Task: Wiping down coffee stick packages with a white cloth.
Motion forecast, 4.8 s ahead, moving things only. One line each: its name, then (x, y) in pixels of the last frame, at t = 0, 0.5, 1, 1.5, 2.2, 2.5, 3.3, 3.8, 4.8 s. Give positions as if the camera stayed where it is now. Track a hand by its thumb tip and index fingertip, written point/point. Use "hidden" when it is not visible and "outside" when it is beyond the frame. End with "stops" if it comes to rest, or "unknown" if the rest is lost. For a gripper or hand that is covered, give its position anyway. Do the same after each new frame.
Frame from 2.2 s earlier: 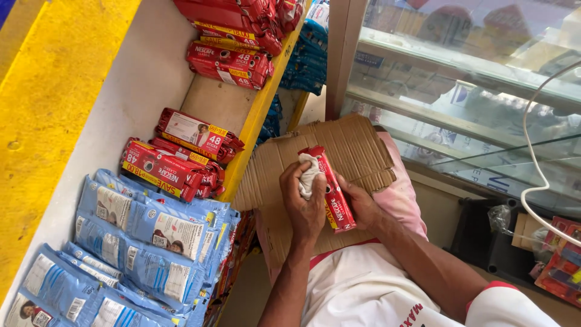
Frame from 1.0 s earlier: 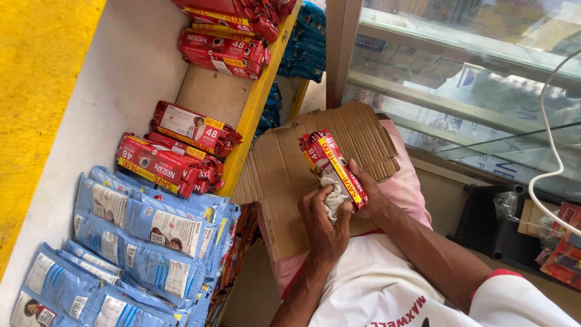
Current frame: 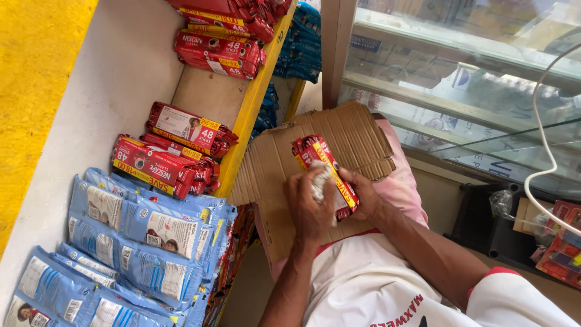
red Nescafe coffee stick package: (327, 177) (335, 169) (329, 176) (328, 170) (327, 172) (329, 167) (335, 162) (335, 165) (307, 187)
white cloth: (320, 181) (332, 188) (304, 163) (312, 175) (310, 171) (317, 176) (332, 187) (317, 172) (316, 161)
left hand: (334, 180)/(322, 170) (344, 189)/(332, 178) (317, 162)/(304, 153) (323, 172)/(313, 164) (322, 171)/(313, 161) (326, 170)/(315, 162) (344, 187)/(333, 178) (325, 165)/(317, 160) (283, 181)/(305, 168)
right hand: (343, 168)/(320, 175) (353, 162)/(326, 166) (345, 169)/(324, 173) (347, 167)/(321, 166) (344, 164)/(322, 171) (346, 161)/(324, 166) (352, 156)/(330, 162) (348, 158)/(325, 164) (326, 175)/(321, 155)

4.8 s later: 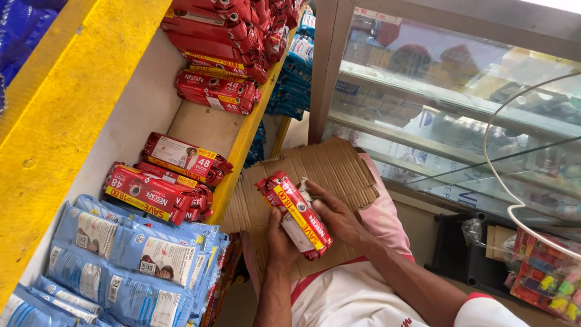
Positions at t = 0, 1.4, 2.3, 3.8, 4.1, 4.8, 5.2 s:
red Nescafe coffee stick package: (295, 215) (284, 213) (287, 205) (295, 206) (304, 210) (304, 210) (298, 208)
white cloth: (304, 191) (291, 222) (293, 236) (299, 221) (301, 197) (304, 195) (298, 221)
left hand: (272, 209)/(293, 197) (275, 206)/(294, 198) (267, 203)/(296, 201) (275, 201)/(301, 193) (284, 203)/(307, 195) (285, 202)/(302, 194) (278, 203)/(306, 196)
right hand: (314, 204)/(308, 184) (292, 230)/(287, 203) (297, 255)/(283, 234) (306, 235)/(289, 214) (302, 210)/(293, 187) (303, 210)/(298, 189) (299, 238)/(288, 210)

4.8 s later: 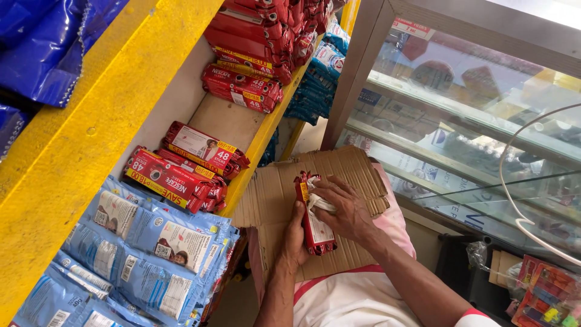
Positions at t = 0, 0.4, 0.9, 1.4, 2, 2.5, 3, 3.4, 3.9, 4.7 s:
red Nescafe coffee stick package: (315, 213) (309, 211) (312, 212) (306, 203) (311, 212) (310, 213) (297, 210) (305, 213) (298, 208) (313, 212)
white cloth: (319, 198) (311, 223) (335, 192) (304, 227) (307, 219) (335, 200) (320, 219) (311, 207) (335, 222) (332, 206)
left hand: (298, 203)/(313, 197) (290, 204)/(318, 200) (293, 203)/(314, 200) (285, 204)/(312, 205) (292, 207)/(316, 205) (286, 208)/(313, 201) (286, 205)/(298, 197) (293, 205)/(310, 199) (279, 205)/(301, 198) (295, 207)/(305, 190)
right hand: (317, 212)/(313, 191) (311, 239)/(303, 211) (334, 199)/(332, 185) (309, 242)/(296, 222) (310, 231)/(300, 212) (337, 198)/(329, 186) (320, 232)/(315, 202) (314, 219)/(309, 188) (336, 220)/(327, 206) (329, 206)/(324, 188)

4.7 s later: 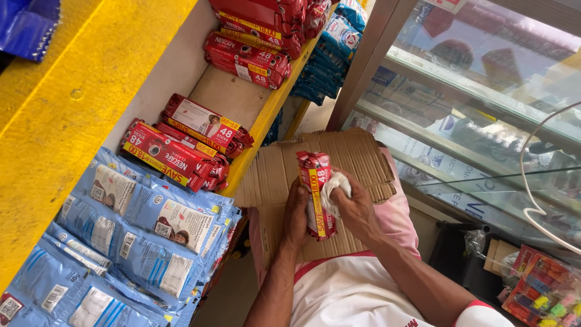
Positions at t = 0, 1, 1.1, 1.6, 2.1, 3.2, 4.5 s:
white cloth: (336, 190) (341, 188) (339, 182) (324, 195) (324, 213) (328, 191) (339, 177)
left hand: (299, 188)/(309, 172) (291, 188)/(319, 189) (300, 190)/(325, 189) (298, 186)/(323, 183) (298, 187)/(324, 189) (297, 185)/(323, 184) (306, 189)/(325, 179)
right hand: (333, 190)/(329, 171) (347, 188)/(338, 171) (339, 183)/(338, 162) (322, 202)/(317, 179) (326, 226)/(314, 205) (327, 201)/(320, 179) (339, 182)/(338, 158)

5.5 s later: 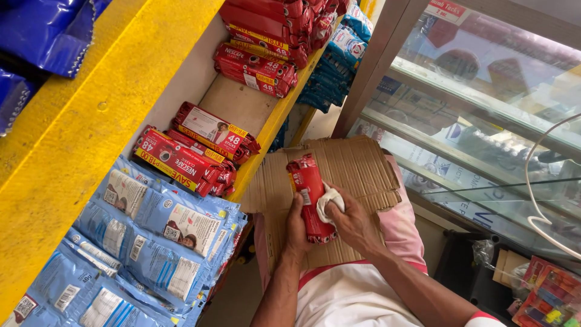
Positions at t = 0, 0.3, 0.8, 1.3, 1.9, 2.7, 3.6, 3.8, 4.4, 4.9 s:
red Nescafe coffee stick package: (311, 198) (324, 206) (309, 198) (314, 201) (318, 202) (316, 200) (313, 198) (321, 205) stops
white cloth: (330, 203) (343, 192) (333, 215) (330, 201) (331, 191) (335, 204) (324, 221) (333, 199) (341, 204) (335, 223)
left hand: (296, 195)/(316, 188) (312, 199)/(327, 193) (293, 194)/(317, 192) (302, 196)/(318, 189) (304, 194)/(321, 187) (301, 201)/(327, 194) (293, 197)/(318, 192) (302, 197)/(327, 194) (306, 196)/(331, 198) (306, 195)/(331, 198)
right hand: (327, 204)/(325, 183) (342, 185)/(334, 172) (332, 210)/(327, 206) (329, 204)/(333, 175) (332, 192)/(335, 166) (334, 211)/(335, 178) (325, 232)/(310, 206) (331, 207)/(324, 179) (340, 208)/(331, 186) (335, 230)/(324, 208)

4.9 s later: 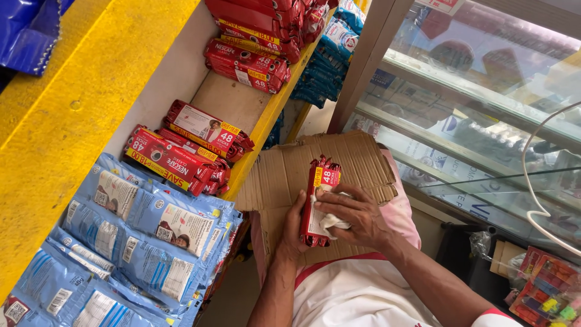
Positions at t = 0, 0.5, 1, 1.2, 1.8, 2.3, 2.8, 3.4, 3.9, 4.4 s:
red Nescafe coffee stick package: (320, 201) (321, 202) (321, 200) (320, 198) (321, 201) (331, 203) (330, 204) (332, 205) (338, 210) (341, 207)
white cloth: (330, 218) (327, 202) (353, 172) (323, 197) (322, 202) (342, 189) (340, 191) (330, 215) (333, 223) (333, 215)
left hand: (301, 191)/(327, 192) (304, 191)/(327, 192) (304, 189)/(331, 192) (302, 189)/(324, 187) (304, 190)/(325, 192) (318, 201)/(335, 194) (310, 193)/(336, 198) (306, 192)/(334, 199) (311, 192)/(339, 192) (306, 191)/(338, 196)
right hand: (331, 225)/(319, 203) (325, 212)/(320, 189) (353, 171)/(356, 151) (322, 207)/(317, 182) (322, 211)/(316, 193) (338, 196)/(337, 175) (339, 201)/(335, 183) (331, 224)/(323, 207) (335, 227)/(323, 208) (339, 226)/(325, 205)

